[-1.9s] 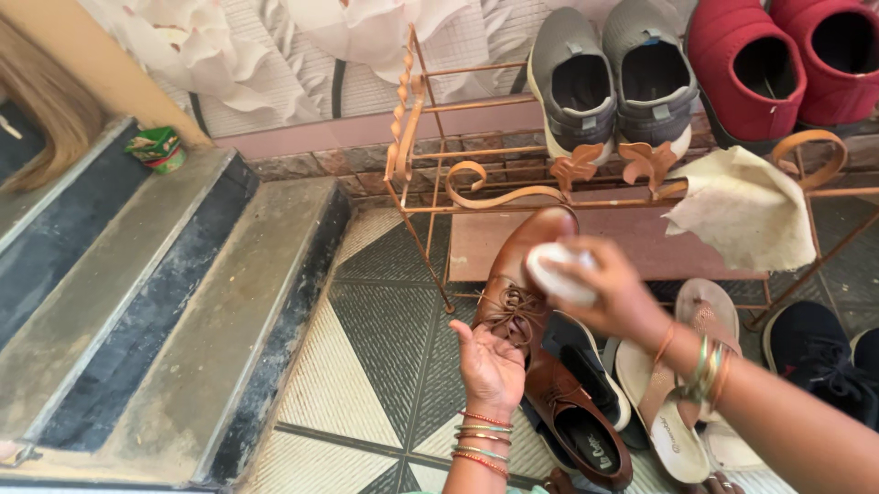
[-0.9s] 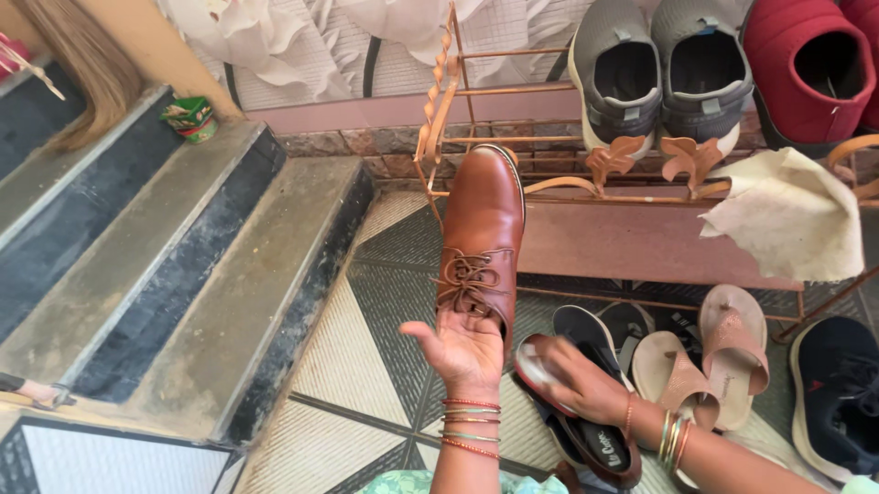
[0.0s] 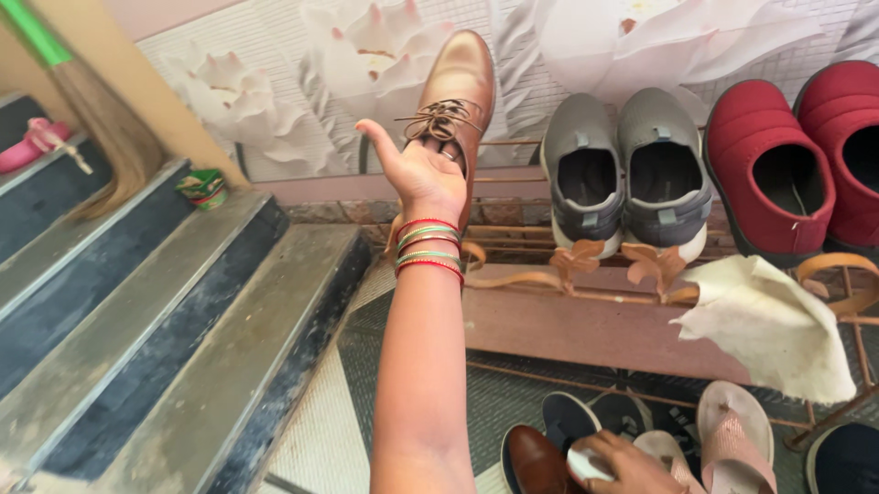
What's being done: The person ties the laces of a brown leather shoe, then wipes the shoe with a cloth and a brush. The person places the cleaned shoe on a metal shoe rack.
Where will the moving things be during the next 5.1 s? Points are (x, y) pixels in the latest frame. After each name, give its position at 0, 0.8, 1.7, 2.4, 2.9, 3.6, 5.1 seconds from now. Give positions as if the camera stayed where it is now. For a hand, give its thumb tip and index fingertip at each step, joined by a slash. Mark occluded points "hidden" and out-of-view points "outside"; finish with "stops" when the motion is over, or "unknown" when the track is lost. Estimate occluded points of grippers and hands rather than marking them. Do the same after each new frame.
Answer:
brown leather lace-up shoe: (450, 123) (457, 159) (452, 175) stops
brown leather lace-up shoe: (536, 464) (536, 464) (536, 464) outside (552, 460) (520, 355) (523, 443)
white and red shoe brush: (588, 467) hidden (603, 442) (655, 480) (660, 483) (671, 382) (585, 374)
left hand: (357, 125)/(437, 115) (388, 153)/(413, 162) (521, 257)/(514, 272) outside (534, 465)/(528, 454) (469, 370)/(499, 356) (531, 427)/(565, 389)
right hand: (590, 484)/(575, 443) (596, 475)/(583, 443) (606, 439)/(597, 407) (634, 464)/(638, 437) (643, 465)/(637, 446) (685, 363)/(673, 347) (588, 399)/(583, 352)

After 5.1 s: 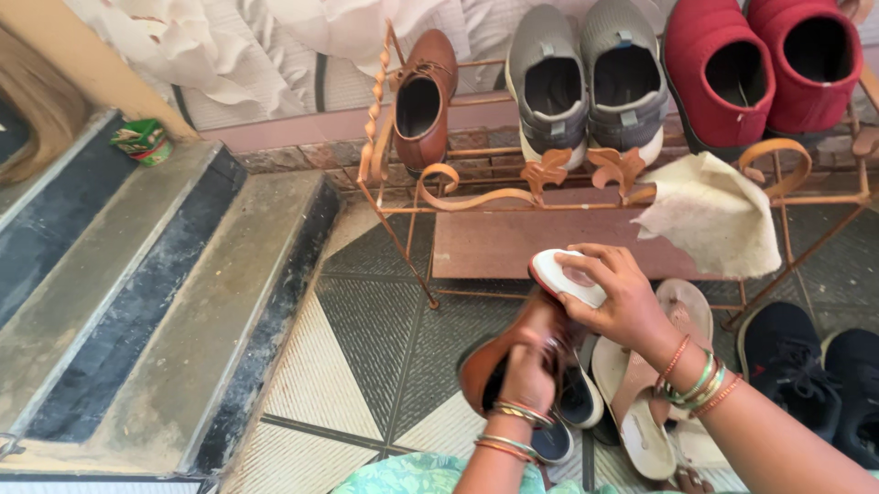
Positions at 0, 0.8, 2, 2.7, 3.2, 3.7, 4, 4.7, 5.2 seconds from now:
brown leather lace-up shoe: (515, 350) (479, 289) (516, 330) (514, 288) (480, 262) (480, 276) (529, 333) (519, 272) (455, 272)
white and red shoe brush: (567, 279) (610, 384) stops
cream cleaning cloth: (711, 214) (711, 214) (563, 237) (507, 179) (542, 281) (571, 264) (509, 265) (585, 233) (576, 336)
left hand: (522, 332)/(549, 299) (481, 316)/(477, 282) (494, 333)/(538, 290) (449, 308)/(495, 274) (425, 318)/(467, 267) (512, 314)/(494, 278) (601, 357)/(582, 316) (538, 323)/(510, 268) (458, 292)/(466, 272)
right hand: (571, 302)/(564, 261) (663, 293)/(666, 294) (542, 265)/(544, 241) (514, 202)/(505, 166) (556, 301)/(547, 278) (578, 271)/(579, 254) (530, 318)/(524, 309) (579, 287)/(557, 279) (525, 404)/(524, 351)

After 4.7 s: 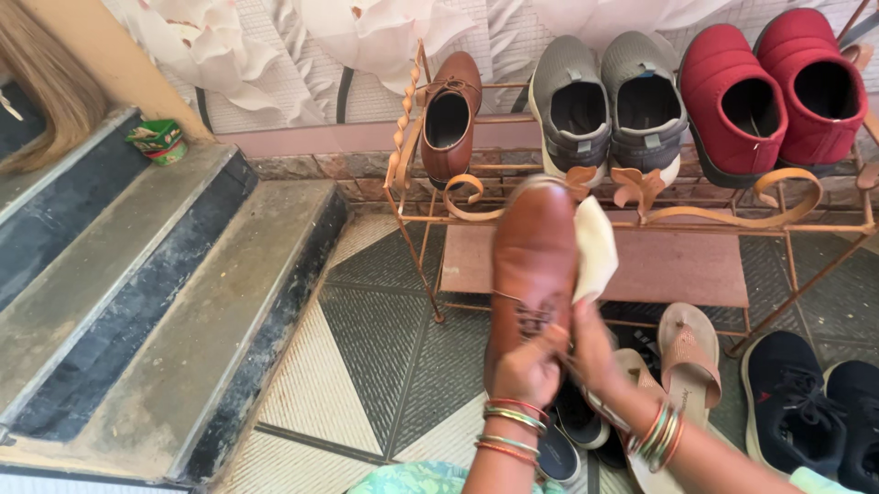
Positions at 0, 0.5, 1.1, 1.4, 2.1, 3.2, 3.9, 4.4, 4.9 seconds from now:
brown leather lace-up shoe: (532, 281) (465, 280) (547, 267) (541, 289) (469, 291) (484, 293) (533, 329) (522, 327) (558, 337)
cream cleaning cloth: (593, 250) (580, 350) (639, 289) (610, 281) (613, 328) (630, 384) (657, 243) (630, 275) hidden
left hand: (554, 330)/(525, 276) (471, 297)/(478, 280) (576, 306)/(576, 295) (507, 289)/(519, 280) (474, 298)/(440, 289) (437, 309)/(484, 281) (475, 297)/(539, 298) (464, 295)/(515, 296) (507, 305)/(554, 313)
right hand: (585, 302)/(563, 293) (528, 416)/(528, 364) (593, 325)/(590, 316) (582, 327)/(576, 324) (635, 276)/(622, 280) (616, 344)/(571, 310) (677, 240)/(679, 215) (645, 258)/(653, 232) (553, 347)/(541, 330)

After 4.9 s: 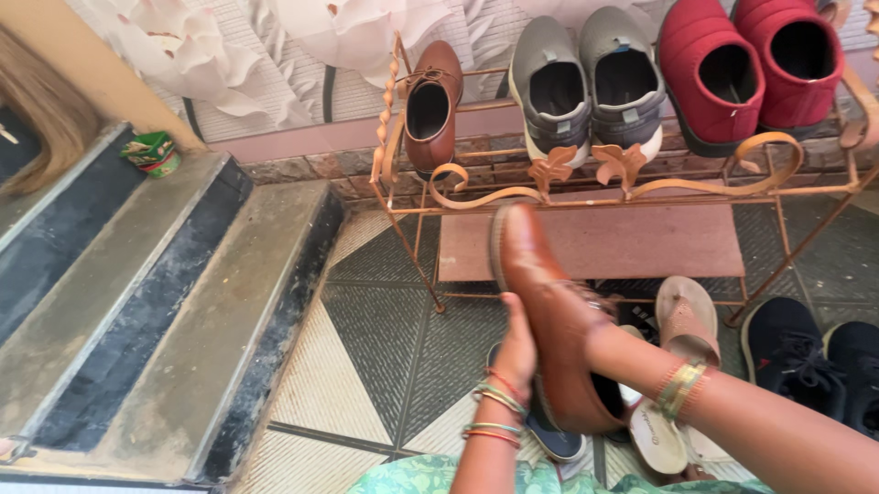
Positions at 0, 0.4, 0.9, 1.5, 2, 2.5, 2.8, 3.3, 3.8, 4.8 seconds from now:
brown leather lace-up shoe: (556, 322) (576, 319) (487, 288) (409, 293) (413, 292) (432, 296) (447, 299) (466, 295) (472, 297) (567, 314)
cream cleaning cloth: hidden hidden hidden (597, 289) (605, 460) (605, 460) (612, 461) hidden hidden (637, 335)
left hand: (503, 295)/(552, 300) (523, 298)/(555, 295) (455, 299)/(480, 285) (375, 330)/(406, 287) (373, 327)/(412, 275) (387, 318)/(430, 273) (399, 318)/(445, 275) (412, 319)/(459, 271) (421, 320)/(461, 275) (513, 300)/(553, 295)
right hand: (555, 333)/(543, 317) (561, 315)/(554, 303) (570, 371)/(553, 365) (630, 299)/(615, 284) (585, 392)/(572, 372) (643, 479)/(636, 472) (644, 473)/(644, 469) (628, 458)/(632, 455) (607, 436)/(613, 436) (584, 351)/(575, 344)

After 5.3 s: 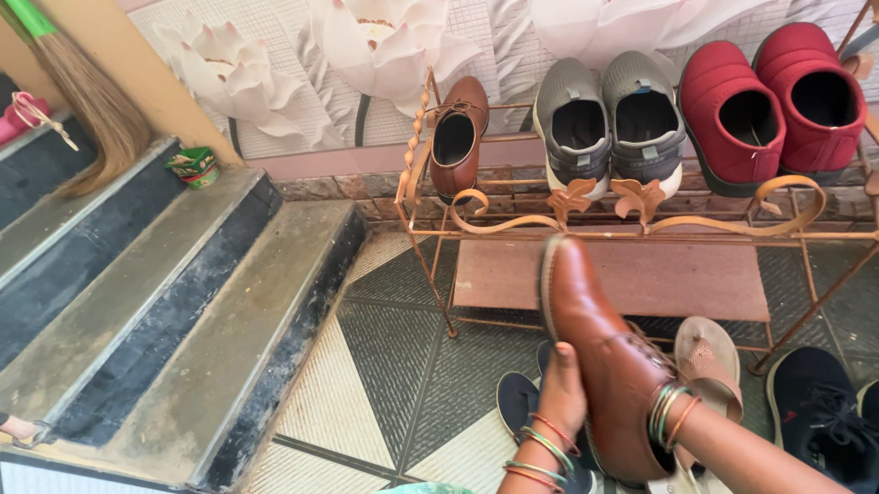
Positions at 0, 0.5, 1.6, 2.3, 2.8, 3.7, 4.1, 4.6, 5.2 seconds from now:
brown leather lace-up shoe: (607, 360) (522, 312) (547, 316) (507, 308) (604, 385) (592, 347) (507, 317) (634, 363) (492, 288)
cream cleaning cloth: (617, 351) (588, 332) hidden (605, 334) (590, 263) (628, 262) (597, 315) (676, 246) (536, 348)
left hand: (559, 345)/(571, 336) (483, 315)/(492, 300) (521, 332)/(506, 299) (478, 320)/(476, 299) (564, 340)/(558, 317) (543, 330)/(573, 336) (455, 318)/(487, 307) (610, 347)/(582, 307) (563, 339)/(547, 318)
right hand: (603, 373)/(596, 365) (586, 378)/(576, 370) (574, 385)/(556, 357) (618, 355)/(587, 321) (568, 314)/(584, 266) (616, 279)/(585, 298) (593, 327)/(584, 317) (626, 278)/(619, 254) (564, 402)/(542, 370)

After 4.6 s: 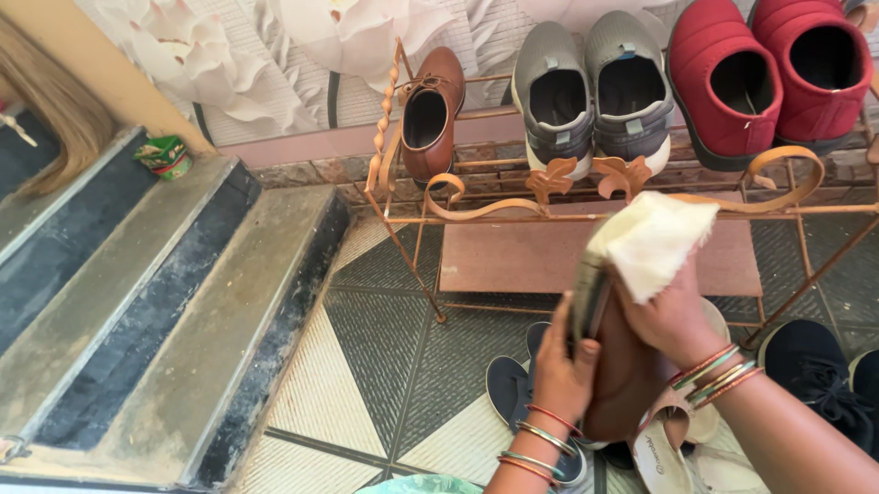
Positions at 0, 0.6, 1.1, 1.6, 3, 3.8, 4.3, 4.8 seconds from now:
brown leather lace-up shoe: (618, 357) (472, 280) (442, 318) (423, 310) (579, 335) (538, 308) (447, 303) (464, 299)
white and red shoe brush: (617, 406) (617, 406) (617, 406) (617, 406) (617, 406) (617, 406) (617, 406) (597, 382)
cream cleaning cloth: (652, 240) (512, 358) (573, 312) (544, 345) (648, 286) (643, 398) (709, 304) (710, 366)
left hand: (591, 342)/(565, 297) (546, 331)/(531, 309) (387, 331)/(436, 287) (385, 349)/(421, 301) (517, 304)/(575, 310) (477, 305)/(520, 293) (396, 324)/(443, 283) (409, 313)/(453, 280)
right hand: (606, 269)/(597, 244) (546, 399)/(522, 368) (577, 323)/(565, 298) (554, 335)/(537, 349) (629, 256)/(637, 203) (589, 312)/(585, 317) (722, 280)/(704, 297) (600, 415)/(594, 353)

